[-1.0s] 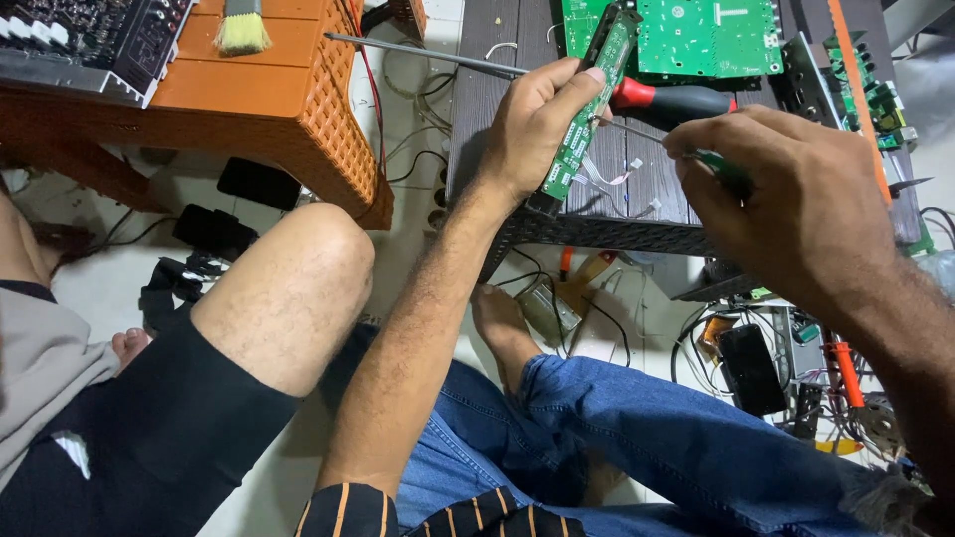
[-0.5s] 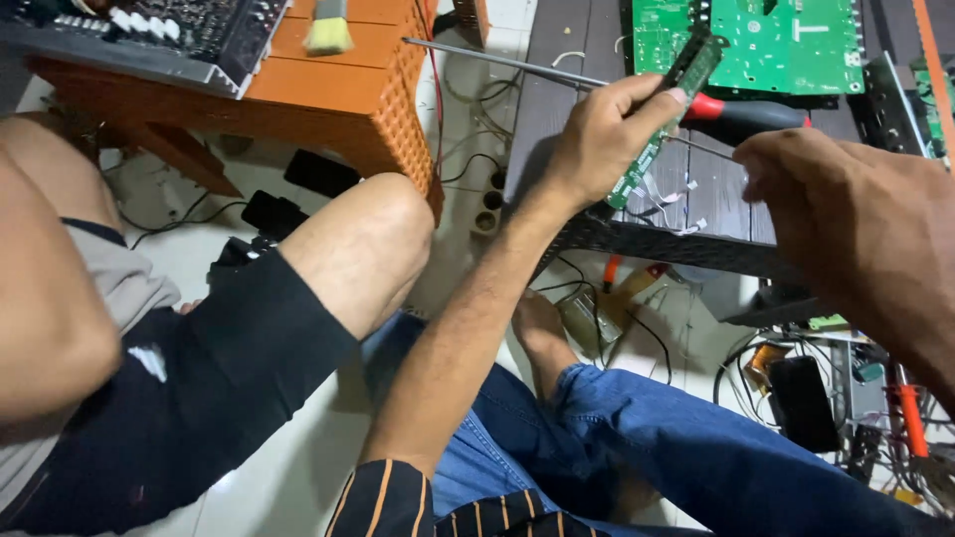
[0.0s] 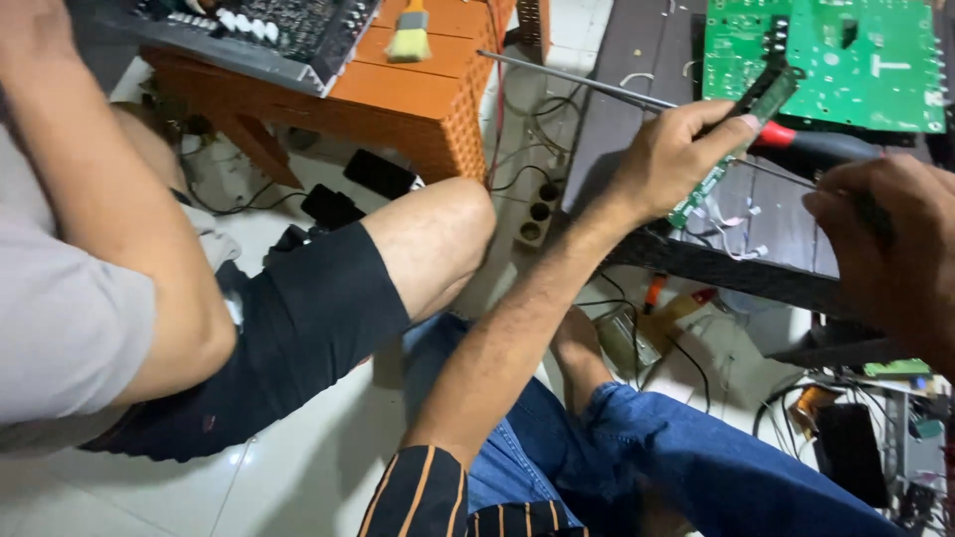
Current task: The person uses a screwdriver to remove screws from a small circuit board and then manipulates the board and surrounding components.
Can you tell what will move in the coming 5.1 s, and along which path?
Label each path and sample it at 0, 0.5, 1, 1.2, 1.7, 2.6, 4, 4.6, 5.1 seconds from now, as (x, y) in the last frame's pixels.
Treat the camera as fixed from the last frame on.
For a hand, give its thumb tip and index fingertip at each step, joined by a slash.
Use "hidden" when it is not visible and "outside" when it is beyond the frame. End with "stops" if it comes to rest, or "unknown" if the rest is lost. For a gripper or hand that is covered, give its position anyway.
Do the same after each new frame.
left hand: (750, 127)/(754, 149) (745, 124)/(735, 153) (742, 117)/(751, 142) (743, 115)/(749, 142) (741, 119)/(750, 140) (742, 131)/(748, 151) (747, 116)/(736, 154) (740, 128)/(741, 149) (740, 125)/(734, 155)
right hand: (816, 206)/(830, 195) (835, 209)/(858, 172) (829, 201)/(846, 192) (829, 200)/(846, 194) (822, 196)/(832, 206) (814, 220)/(868, 159) (789, 204)/(860, 171) (793, 184)/(852, 207) (806, 165)/(857, 191)

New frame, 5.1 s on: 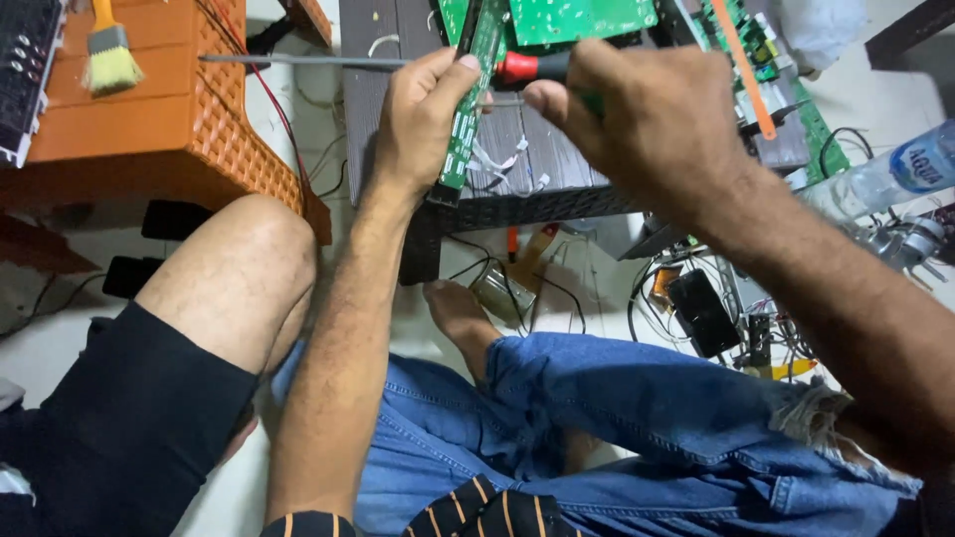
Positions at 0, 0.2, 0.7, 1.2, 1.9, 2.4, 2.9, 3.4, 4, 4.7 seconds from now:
narrow green circuit board with black housing and white cables: (470, 97) (468, 98) (470, 96) (471, 98) (384, 66) (391, 64) (395, 68) (386, 65) (397, 66) (397, 65)
small green-handled screwdriver: (560, 103) (548, 101) (551, 111) (557, 108) (580, 81) (487, 74) (474, 74) (466, 69) (470, 75) (559, 1)
left hand: (472, 68)/(484, 98) (469, 69)/(486, 90) (473, 66)/(484, 104) (473, 68)/(473, 111) (345, 29)/outside (359, 30)/outside (364, 34)/(405, 0) (347, 34)/(399, 5) (363, 32)/(415, 8) (366, 27)/(421, 4)
right hand: (542, 90)/(589, 102) (560, 107)/(576, 76) (545, 120)/(585, 113) (549, 104)/(582, 120) (584, 83)/(568, 36) (492, 94)/(477, 84) (472, 96)/(473, 67) (486, 81)/(499, 92) (489, 103)/(481, 74) (538, 51)/(538, 57)

